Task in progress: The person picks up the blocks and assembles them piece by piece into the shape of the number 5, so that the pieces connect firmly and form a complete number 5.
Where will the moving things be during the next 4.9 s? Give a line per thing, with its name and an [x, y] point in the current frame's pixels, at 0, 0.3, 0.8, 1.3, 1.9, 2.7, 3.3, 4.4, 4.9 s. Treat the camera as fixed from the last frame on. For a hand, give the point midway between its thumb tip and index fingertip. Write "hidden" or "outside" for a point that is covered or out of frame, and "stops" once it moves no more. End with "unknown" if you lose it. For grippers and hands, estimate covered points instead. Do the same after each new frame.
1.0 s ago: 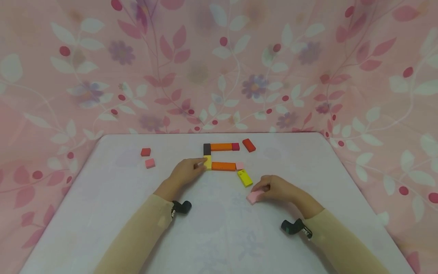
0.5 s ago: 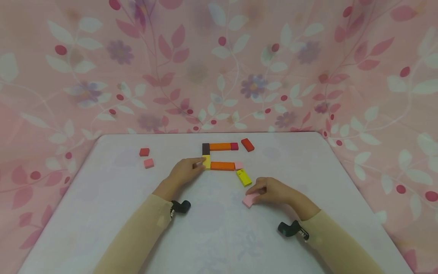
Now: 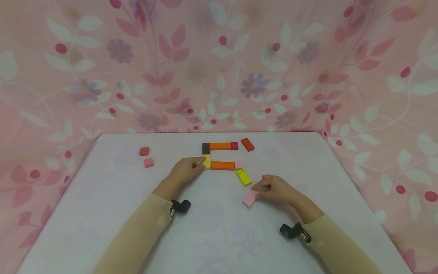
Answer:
right hand: [252, 195] [250, 193] [246, 197] [245, 195] stops

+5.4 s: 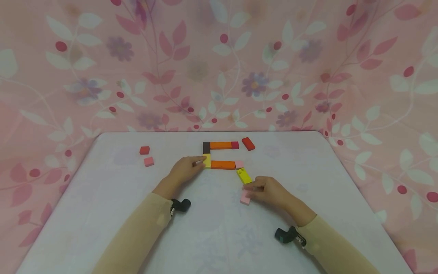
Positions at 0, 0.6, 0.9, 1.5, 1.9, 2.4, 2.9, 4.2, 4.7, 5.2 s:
red rectangular block: [248, 143] [248, 143] [248, 143] [248, 143] [247, 144] [247, 144] [249, 147] [239, 179] [233, 194] [232, 201]
right hand: [243, 193] [253, 160] [254, 150] [251, 143] [249, 145] [249, 148] [252, 151] [241, 182] [235, 196] [232, 203]

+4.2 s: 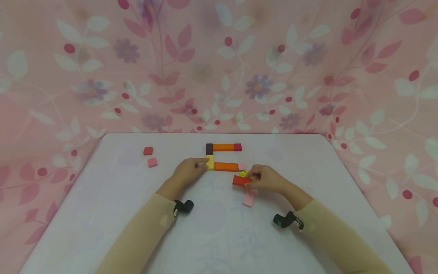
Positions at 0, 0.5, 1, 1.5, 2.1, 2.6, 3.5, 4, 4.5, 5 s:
red rectangular block: [242, 181] [236, 195] [234, 202] [234, 207] stops
left hand: [207, 164] [207, 164] [207, 164] [206, 164] [207, 164] [207, 164] [210, 177] [223, 193] [231, 205] [231, 209]
right hand: [244, 184] [238, 198] [235, 205] [235, 209] [235, 211] [235, 211] [248, 193] [248, 195] [247, 197] [247, 198]

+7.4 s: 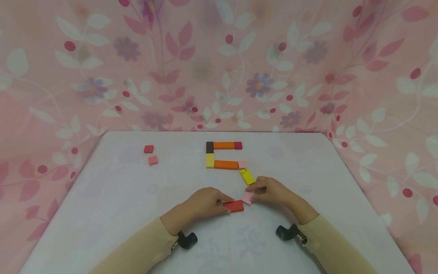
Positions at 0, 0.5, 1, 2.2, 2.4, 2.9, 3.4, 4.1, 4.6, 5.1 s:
left hand: [231, 209] [231, 209] [230, 208] [230, 208] [230, 208] [230, 208] [230, 208] [228, 204] [218, 197] [198, 181]

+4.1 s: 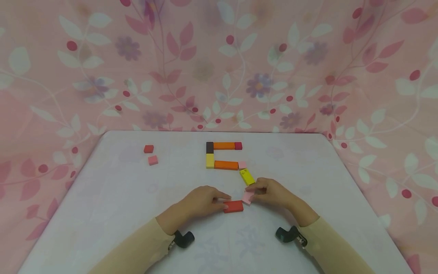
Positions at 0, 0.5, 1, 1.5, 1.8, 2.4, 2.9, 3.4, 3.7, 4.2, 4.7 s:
small salmon pink square block: [153, 160] [153, 160] [153, 160] [153, 160] [153, 160] [153, 159] [153, 160] [156, 163] [165, 168] [179, 179] [191, 190]
left hand: [228, 204] [218, 197] [198, 181] [173, 165] [161, 159] [151, 156] [151, 158] [154, 161] [163, 167] [178, 177] [191, 189]
right hand: [246, 197] [245, 199] [242, 200] [238, 202] [237, 203] [237, 205] stops

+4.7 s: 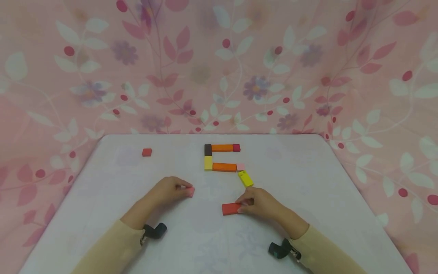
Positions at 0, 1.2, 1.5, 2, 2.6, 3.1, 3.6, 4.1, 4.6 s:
small salmon pink square block: [190, 192] [212, 206] [214, 207] stops
left hand: [189, 191] [213, 205] [215, 207] stops

